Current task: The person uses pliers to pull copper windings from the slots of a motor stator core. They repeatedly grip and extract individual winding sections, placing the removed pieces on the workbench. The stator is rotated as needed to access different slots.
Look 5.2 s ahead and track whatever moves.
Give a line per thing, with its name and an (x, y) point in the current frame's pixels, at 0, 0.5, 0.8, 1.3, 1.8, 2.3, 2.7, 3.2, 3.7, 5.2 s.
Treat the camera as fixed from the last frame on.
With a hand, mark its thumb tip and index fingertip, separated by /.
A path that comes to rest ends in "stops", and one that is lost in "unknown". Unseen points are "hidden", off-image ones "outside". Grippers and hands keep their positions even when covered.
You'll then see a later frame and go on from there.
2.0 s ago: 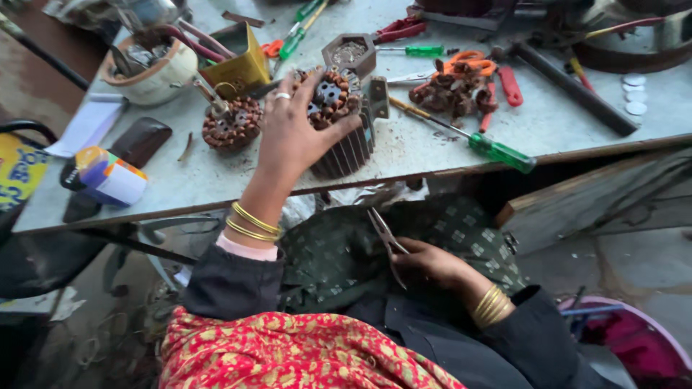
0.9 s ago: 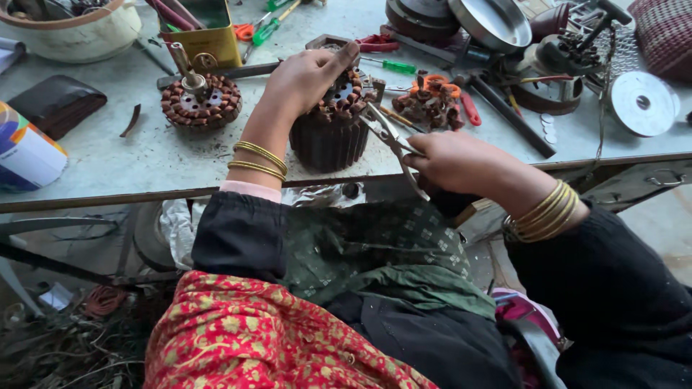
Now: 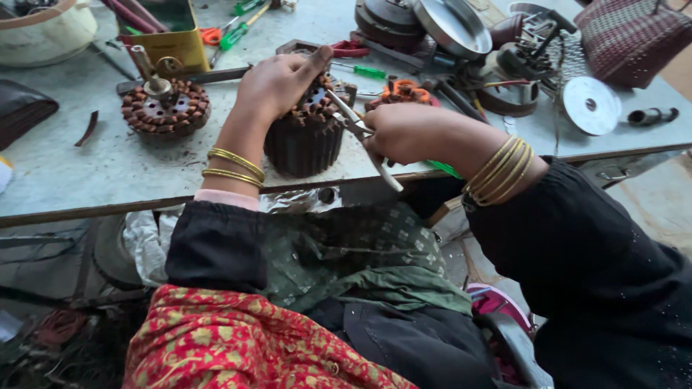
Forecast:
metal long-nose pliers: (358, 129) (355, 123) (357, 122) (342, 143) (343, 142) (355, 137) (341, 147) (342, 149) (368, 111) (350, 125)
left hand: (328, 54)/(311, 77) (332, 55)/(312, 81) (333, 59)/(311, 80) (327, 59)/(310, 74) (326, 61)/(306, 70) stops
right hand: (369, 146)/(376, 144) (356, 141)/(365, 147) (358, 141)/(362, 147) (355, 164)/(344, 173) (336, 165)/(341, 179) (359, 149)/(364, 155) (345, 167)/(344, 187) (325, 192)/(350, 169) (385, 134)/(382, 99) (360, 166)/(356, 161)

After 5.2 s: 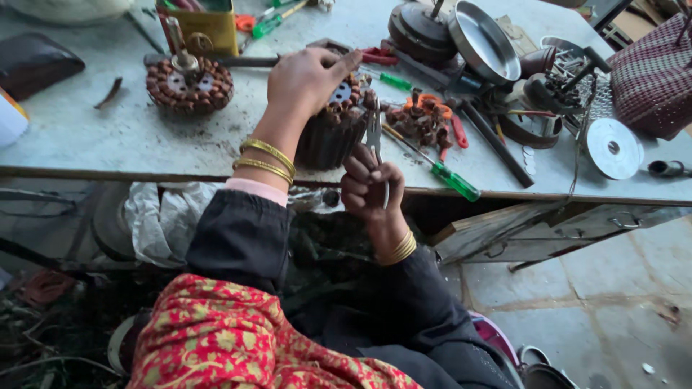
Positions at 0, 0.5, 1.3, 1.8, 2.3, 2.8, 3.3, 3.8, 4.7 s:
metal long-nose pliers: (374, 135) (376, 142) (372, 139) (375, 138) (383, 131) (404, 126) (388, 127) (413, 130) (366, 159)
small copper winding piece: (369, 99) (373, 103) (368, 101) (370, 104) (373, 99) (373, 100) (382, 94) hidden hidden
right hand: (378, 177)/(374, 171) (380, 156)/(365, 155) (357, 162)/(355, 153) (349, 161)/(372, 149) (371, 152)/(393, 141) (407, 142)/(423, 112) (381, 142)/(381, 150) (413, 127)/(400, 123) (366, 170)/(375, 183)

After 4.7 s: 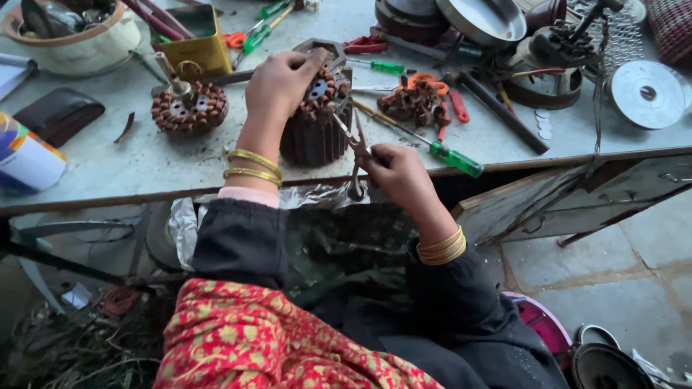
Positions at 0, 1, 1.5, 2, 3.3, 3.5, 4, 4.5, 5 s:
metal long-nose pliers: (358, 146) (343, 110) (348, 111) (360, 124) (354, 107) (353, 104) (359, 123) (346, 129) (357, 117)
left hand: (324, 53)/(309, 65) (319, 37)/(310, 65) (335, 53)/(319, 80) (343, 84)/(326, 57) (344, 86)/(320, 57) (346, 78)/(318, 57) (341, 64)/(317, 54) stops
right hand: (359, 157)/(372, 168) (371, 129)/(376, 131) (357, 135)/(365, 134) (364, 134)/(374, 139) (381, 112)/(385, 103) (378, 120)/(380, 107) (364, 151)/(362, 141) (363, 160)/(342, 146) (375, 137)/(351, 147)

